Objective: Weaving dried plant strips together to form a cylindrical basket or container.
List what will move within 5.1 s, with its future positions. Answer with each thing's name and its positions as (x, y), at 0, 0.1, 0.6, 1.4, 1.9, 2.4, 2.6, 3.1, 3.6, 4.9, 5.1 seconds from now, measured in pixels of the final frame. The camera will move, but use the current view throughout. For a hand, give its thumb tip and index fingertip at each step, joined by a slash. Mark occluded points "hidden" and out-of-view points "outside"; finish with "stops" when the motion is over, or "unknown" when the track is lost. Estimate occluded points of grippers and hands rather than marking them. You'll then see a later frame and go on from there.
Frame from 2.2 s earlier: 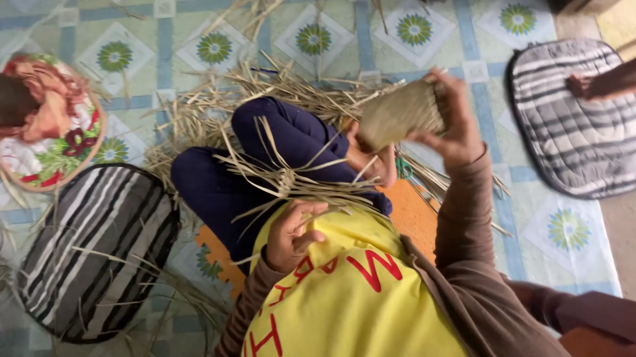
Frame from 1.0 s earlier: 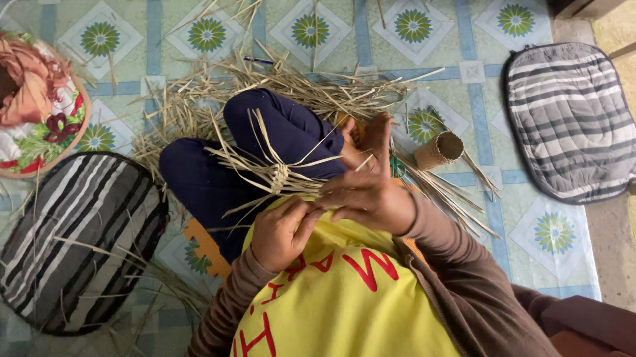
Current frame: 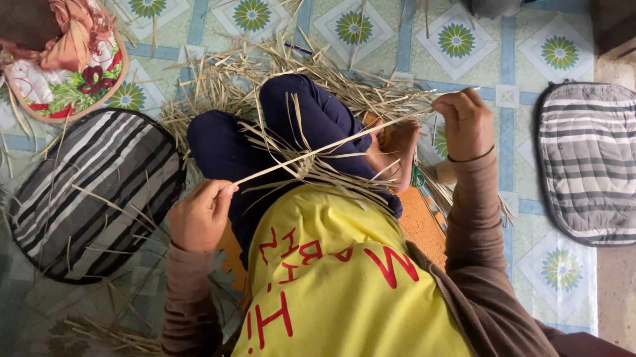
partly woven piece with loose ends: (305, 166) (305, 166) (305, 166) (305, 166) (305, 166) (305, 166) (305, 166) (305, 166) (310, 166) (317, 160) (318, 161)
long dried plant strip: (333, 145) (333, 144) (326, 138) (257, 161) (257, 140) (156, 160) (310, 172) (301, 168) (305, 172) (321, 158) (320, 158)
left hand: (231, 184)/(233, 191) (225, 186)/(228, 191) (211, 191)/(206, 194) (156, 166)/(158, 172) (302, 170)/(311, 170) (185, 157)/(215, 156) (284, 168)/(287, 174) (289, 189)/(287, 192) (316, 180)/(305, 179) (321, 163)/(322, 164) (323, 162)/(323, 162)
right hand: (435, 100)/(435, 106) (443, 97)/(445, 102) (450, 86)/(449, 84) (388, 151)/(384, 156) (323, 182)/(321, 189) (344, 225)/(341, 228) (328, 197)/(313, 204) (299, 154)/(308, 154) (311, 159)/(315, 154) (319, 154)/(322, 151) (320, 158)/(321, 153)

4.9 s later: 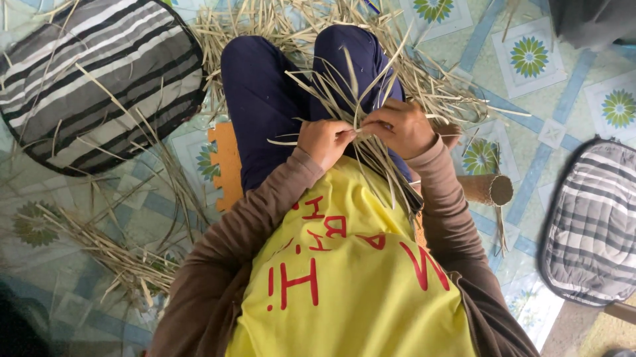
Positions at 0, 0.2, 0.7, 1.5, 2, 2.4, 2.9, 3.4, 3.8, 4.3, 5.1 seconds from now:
partly woven piece with loose ends: (360, 132) (359, 133) (370, 138) (368, 138) (359, 137) (360, 135) (362, 127) (371, 123) (371, 128) (360, 131) (347, 126)
long dried plant strip: (358, 130) (356, 129) (335, 133) (330, 130) (355, 130) (358, 132) hidden hidden hidden (384, 105) (415, 97)
left hand: (354, 134)/(353, 136) (355, 134)/(354, 134) (307, 141)/(305, 138) (296, 129)/(295, 126) (353, 135)/(353, 133) (357, 141)/(356, 136) (353, 131)/(348, 128) (347, 120)/(344, 116) (346, 124)/(343, 119) (344, 124)/(339, 125) (342, 126)/(343, 125)
right hand: (362, 126)/(367, 123) (358, 129)/(363, 125) (364, 128)/(364, 122) (366, 126)/(366, 123) (359, 129)/(363, 124) (358, 129)/(363, 125) (361, 122)/(365, 120) (368, 113)/(370, 112) (372, 113)/(373, 112) (423, 86)/(431, 84) (345, 116)/(350, 108)

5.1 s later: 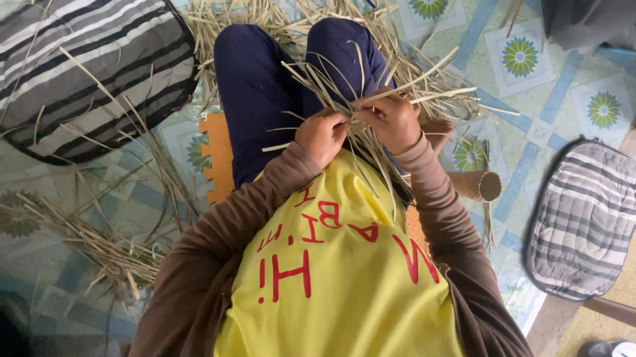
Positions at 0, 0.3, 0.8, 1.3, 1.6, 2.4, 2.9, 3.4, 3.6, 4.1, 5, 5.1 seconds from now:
right hand: (352, 114)/(357, 106) (361, 126)/(356, 130) (356, 142)/(354, 144) (360, 133)/(358, 129) (356, 114)/(363, 113) (357, 107)/(359, 103) (367, 145)/(362, 144) (370, 140)/(362, 137) (370, 129)/(367, 124) (364, 130)/(360, 121) (364, 112)/(372, 114) (359, 112)/(365, 112)

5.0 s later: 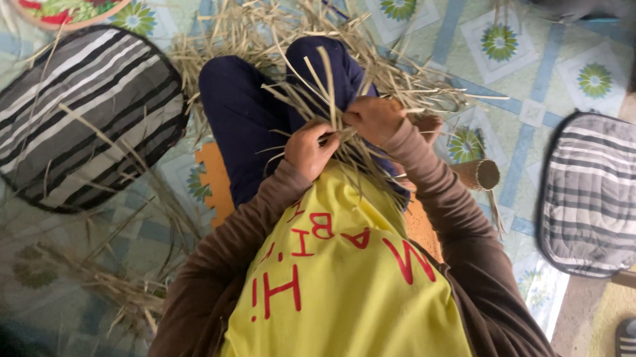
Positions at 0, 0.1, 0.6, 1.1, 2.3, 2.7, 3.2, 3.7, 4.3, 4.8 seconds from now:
left hand: (336, 132)/(333, 132) (339, 132)/(334, 132) (337, 128)/(329, 133) (332, 125)/(328, 134) (347, 129)/(328, 141) (342, 133)/(333, 132) (338, 128)/(333, 132) (347, 128)/(335, 133) stops
right hand: (345, 117)/(354, 118) (342, 117)/(347, 116) (339, 122)/(342, 117) (343, 146)/(338, 143) (341, 112)/(345, 111) (337, 118)/(342, 117) (348, 144)/(346, 142) (353, 141)/(351, 140) (352, 130)/(345, 121) (343, 116)/(343, 113)

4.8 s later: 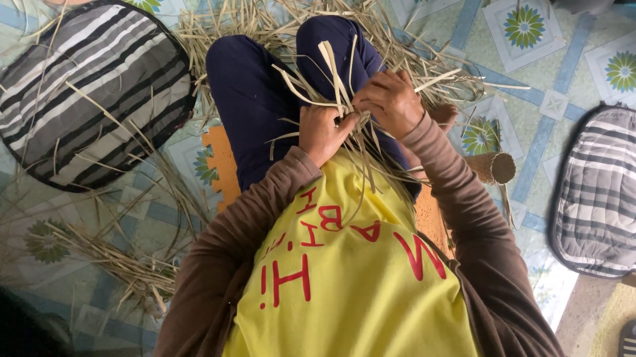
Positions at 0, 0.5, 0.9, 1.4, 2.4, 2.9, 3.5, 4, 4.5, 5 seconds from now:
partly woven piece with loose ends: (360, 119) (358, 117) (357, 117) (357, 121) (357, 118) (360, 120) (351, 104) (354, 101) (351, 110) (352, 112)
left hand: (360, 117)/(346, 121) (360, 116)/(344, 118) (356, 116)/(344, 124) (362, 114)/(346, 122) (359, 119)/(352, 116) (359, 120)/(351, 116) (357, 104)/(359, 98) (360, 95)/(352, 93) (344, 74)/(337, 71) (341, 96)/(341, 97)
right hand: (354, 102)/(355, 99) (354, 105)/(369, 103) (362, 106)/(362, 100) (362, 133)/(359, 129) (365, 115)/(365, 111) (364, 117)/(365, 116) (353, 123)/(371, 120) (336, 140)/(335, 136) (345, 125)/(337, 134) (349, 125)/(339, 139)

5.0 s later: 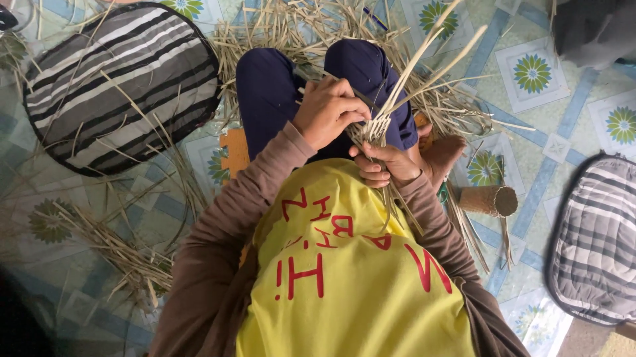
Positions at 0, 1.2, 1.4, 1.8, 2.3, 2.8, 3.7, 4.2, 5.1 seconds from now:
partly woven piece with loose ends: (373, 131) (360, 132) (359, 137) (354, 135) (367, 129) (358, 131) (368, 125) stops
left hand: (364, 115)/(364, 115) (374, 140)/(350, 110) (376, 126)/(350, 93) (371, 105)/(346, 74) (334, 120)/(324, 110) (381, 109)/(347, 74) (339, 120)/(331, 110) (375, 132)/(373, 107) (391, 126)/(392, 118)
right hand: (367, 143)/(357, 154) (349, 149)/(362, 173) (339, 150)/(358, 178) (339, 153)/(351, 176) (360, 138)/(354, 153) (347, 151)/(340, 163) (363, 136)/(347, 149) (356, 138)/(372, 167) (357, 140)/(363, 157)

